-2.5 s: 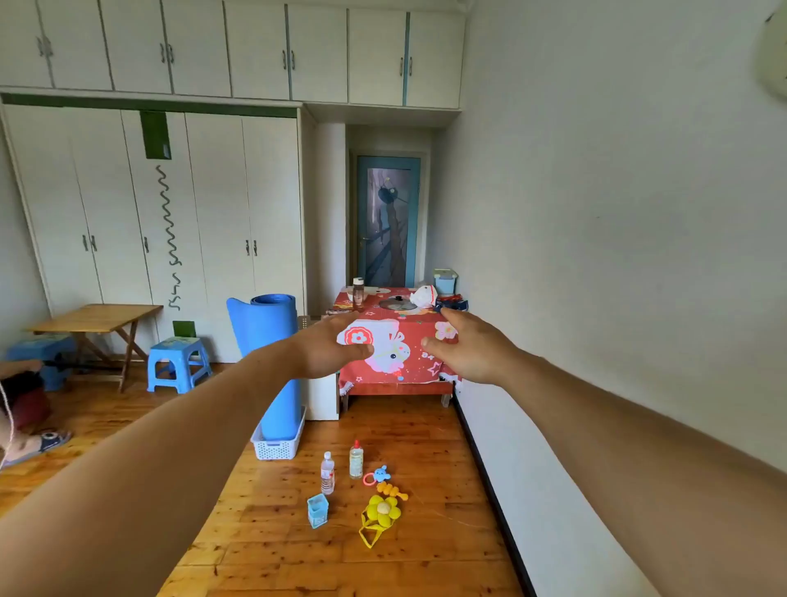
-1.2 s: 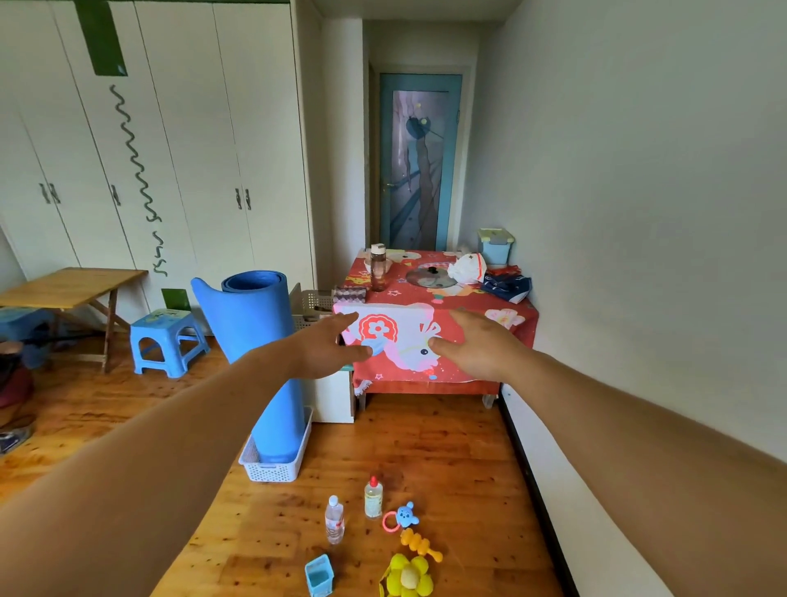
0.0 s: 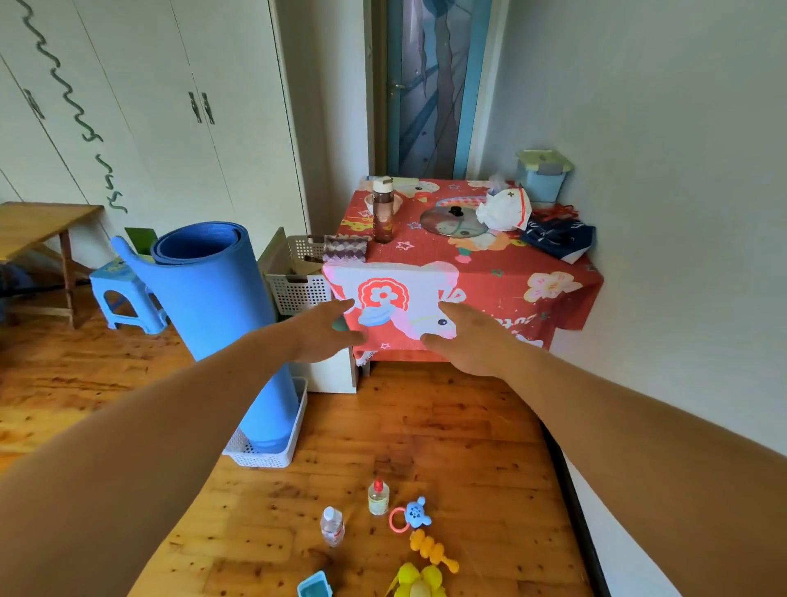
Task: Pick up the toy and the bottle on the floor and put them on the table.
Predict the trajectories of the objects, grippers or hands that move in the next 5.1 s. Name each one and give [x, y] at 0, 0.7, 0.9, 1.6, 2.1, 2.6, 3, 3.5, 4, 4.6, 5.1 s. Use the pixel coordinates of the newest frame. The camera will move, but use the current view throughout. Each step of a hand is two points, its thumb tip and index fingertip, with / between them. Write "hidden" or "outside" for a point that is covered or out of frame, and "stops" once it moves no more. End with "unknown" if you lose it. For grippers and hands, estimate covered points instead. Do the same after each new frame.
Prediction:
yellow plush flower bag: [419, 585] [419, 585] [419, 585] outside [408, 574] [425, 434] [443, 307] [446, 201] [480, 155] [505, 171] [514, 143]
orange ribbed toy: [432, 549] [432, 549] [432, 549] [425, 548] [432, 541] [454, 408] [482, 273] [513, 152] [560, 101] [579, 133] [567, 107]
left hand: [364, 335]/[352, 301] [397, 497]/[391, 473] [406, 538]/[401, 515] outside/[407, 562] [392, 566]/[397, 537] [404, 427]/[409, 394] [414, 303]/[422, 261] [419, 185]/[425, 132] [446, 140]/[455, 76] [477, 160]/[486, 114] [495, 135]/[498, 101]
right hand: [420, 334]/[437, 301] [418, 491]/[433, 462] [422, 526]/[435, 499] [422, 563]/[436, 535] [436, 557]/[444, 536] [456, 426]/[471, 399] [486, 297]/[498, 264] [516, 187]/[525, 154] [561, 140]/[578, 90] [583, 165]/[585, 142] [573, 130]/[575, 113]

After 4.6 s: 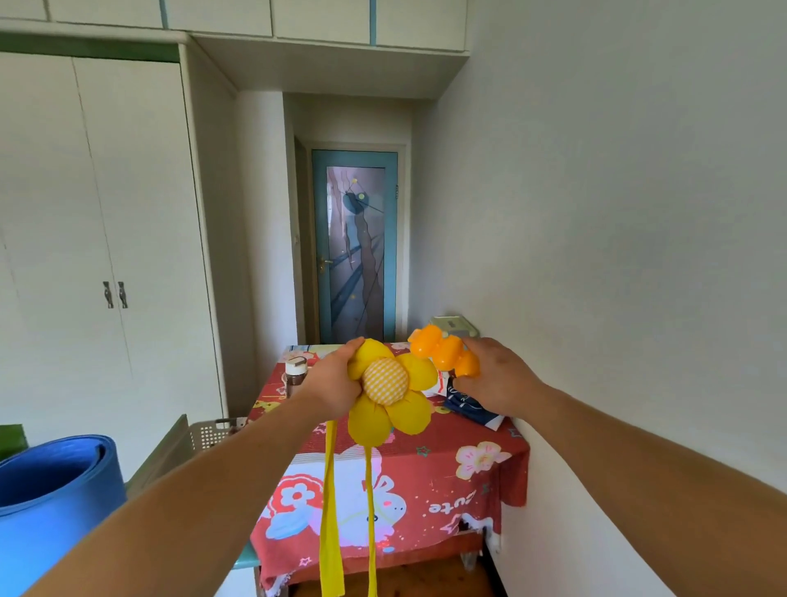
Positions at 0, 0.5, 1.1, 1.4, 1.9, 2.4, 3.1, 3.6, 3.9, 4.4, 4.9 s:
yellow plush flower bag: [386, 384] [406, 332] [431, 338] [422, 371] [418, 418] [418, 424] stops
orange ribbed toy: [444, 351] [442, 308] [451, 316] [444, 354] [436, 402] [443, 408] [448, 418] stops
left hand: [355, 376]/[361, 331] [386, 332]/[385, 302] [410, 341]/[407, 319] [405, 376]/[400, 356] [405, 421]/[398, 402] [411, 417]/[398, 402] [428, 341]/[415, 326] [412, 333]/[397, 314] [392, 352]/[387, 337] [326, 426]/[293, 388] outside/[102, 557]
right hand: [455, 378]/[454, 354] [452, 327]/[452, 312] [454, 328]/[451, 314] [447, 363]/[446, 350] [441, 413]/[442, 398] [443, 415]/[446, 397] [445, 334]/[448, 322] [435, 321]/[441, 305] [405, 339]/[411, 315] [362, 393]/[364, 363] [173, 566]/[207, 493]

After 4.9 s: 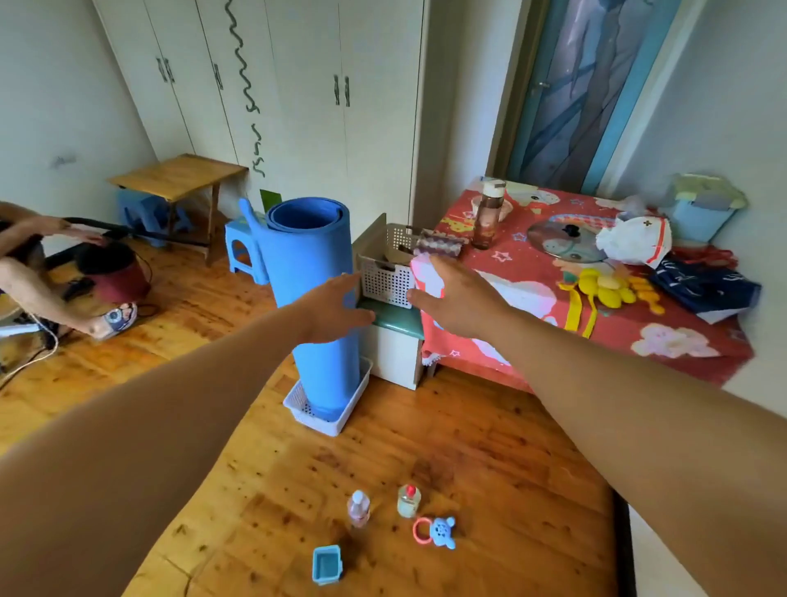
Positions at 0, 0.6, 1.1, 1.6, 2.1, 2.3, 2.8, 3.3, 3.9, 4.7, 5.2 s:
small light-blue plastic basket: [326, 564] [326, 564] [326, 564] [326, 564] [331, 576] [329, 577] [319, 554] [327, 456] [451, 253] [586, 170] [592, 183]
clear water bottle with white cap: [358, 508] [358, 508] [358, 508] [353, 519] [353, 520] [354, 521] [353, 505] [375, 421] [507, 252] [677, 179] [668, 181]
left hand: [372, 314]/[358, 268] [322, 483]/[307, 452] [326, 545]/[313, 518] [346, 577]/[327, 539] [338, 594]/[325, 551] [336, 589]/[318, 550] [331, 545]/[309, 516] [347, 454]/[324, 414] [456, 273]/[431, 233] [606, 182]/[587, 150] [604, 194]/[587, 166]
right hand: [405, 290]/[428, 253] [341, 452]/[356, 421] [341, 509]/[353, 480] [348, 522]/[353, 503] [347, 523]/[355, 499] [348, 524]/[357, 501] [347, 506]/[356, 485] [365, 418]/[377, 397] [487, 242]/[502, 219] [663, 158]/[690, 135] [656, 168]/[675, 149]

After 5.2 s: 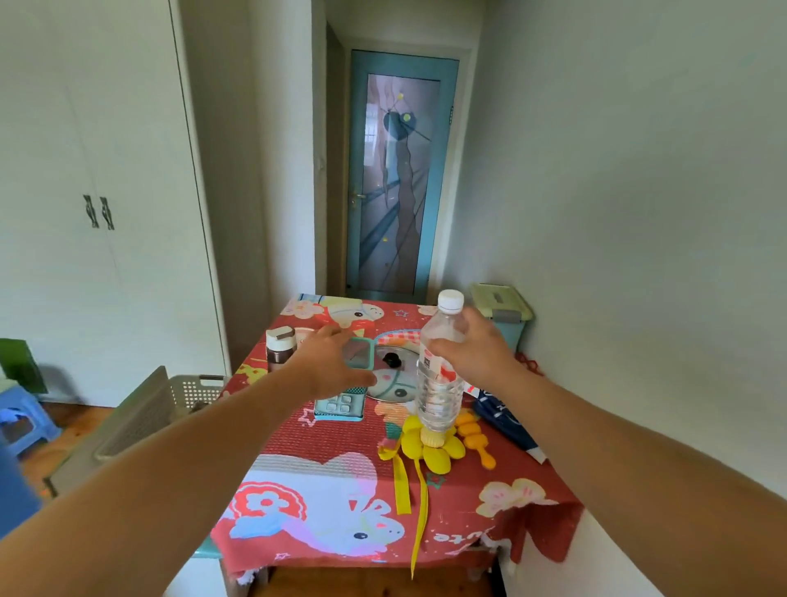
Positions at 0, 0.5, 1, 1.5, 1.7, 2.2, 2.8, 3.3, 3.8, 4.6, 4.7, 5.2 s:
small light-blue plastic basket: [348, 379] [363, 378] [353, 410] [358, 421] stops
clear water bottle with white cap: [441, 364] [401, 361] [388, 394] stops
left hand: [379, 375]/[357, 330] [384, 373]/[359, 343] [371, 411]/[349, 382] [377, 420]/[353, 389] [371, 394]/[350, 371] [356, 315]/[346, 285] [322, 311]/[305, 264] [282, 396]/[258, 319] [193, 553]/[186, 472] outside outside outside
right hand: [428, 339]/[444, 308] [391, 354]/[398, 332] [382, 388]/[387, 368] [386, 387]/[389, 362] [388, 365]/[395, 340] [377, 283]/[395, 256] [356, 287]/[382, 236] [342, 367]/[367, 278] [240, 518]/[273, 432] outside outside outside

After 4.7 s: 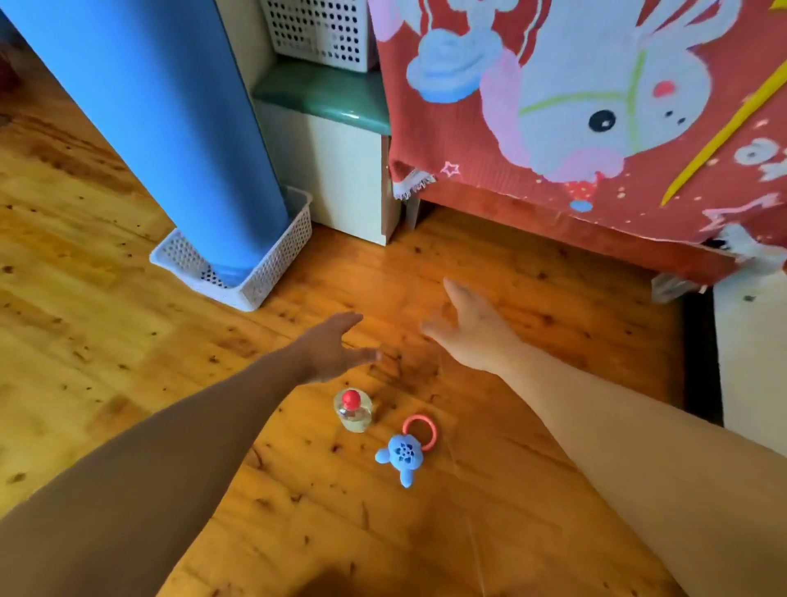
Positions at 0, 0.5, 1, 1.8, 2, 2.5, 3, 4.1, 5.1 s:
yellowish bottle with red cap: [353, 409] [353, 409] [351, 410] [384, 315] [442, 97] hidden hidden hidden outside
blue rattle with red ring: [407, 449] [407, 449] [398, 451] [451, 315] [562, 110] hidden hidden hidden outside
left hand: [382, 353]/[361, 311] [364, 426]/[341, 373] [370, 432]/[340, 386] [405, 341]/[371, 284] [477, 170]/[418, 70] unknown
right hand: [416, 319]/[443, 275] [384, 406]/[406, 359] [378, 480]/[392, 421] [422, 335]/[451, 282] [502, 165]/[535, 92] unknown

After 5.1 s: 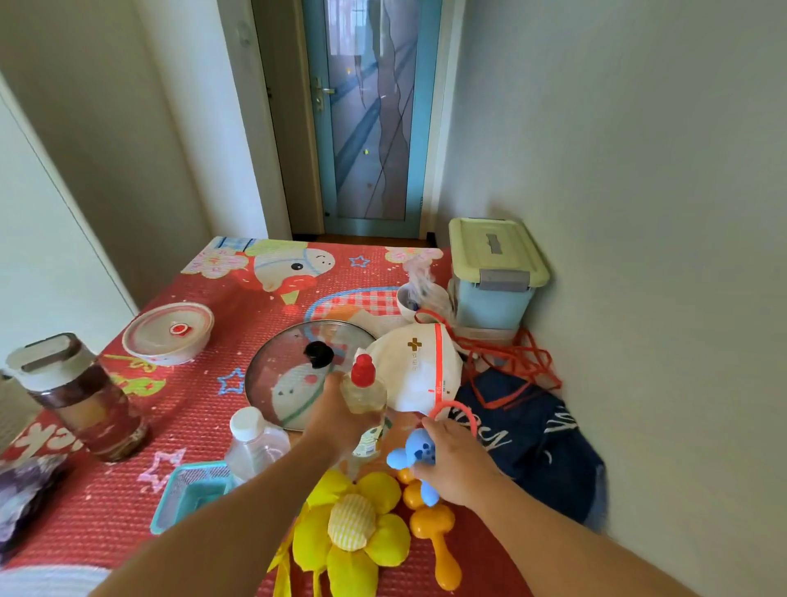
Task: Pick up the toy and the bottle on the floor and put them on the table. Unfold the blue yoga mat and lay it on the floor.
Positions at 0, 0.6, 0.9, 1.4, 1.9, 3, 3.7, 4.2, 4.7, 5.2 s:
yellowish bottle with red cap: [363, 404] [358, 407] [352, 420] [352, 420] [352, 420] [352, 420] hidden hidden hidden hidden
blue rattle with red ring: [424, 446] [416, 464] [423, 470] [423, 470] [423, 470] hidden hidden hidden hidden hidden
left hand: [383, 418]/[358, 379] [375, 420]/[346, 381] [386, 401]/[344, 341] [320, 349]/[318, 284] outside unknown
right hand: [414, 459]/[423, 412] [418, 446]/[426, 415] [420, 417]/[438, 378] [355, 340]/[405, 295] [46, 460]/[221, 263] unknown

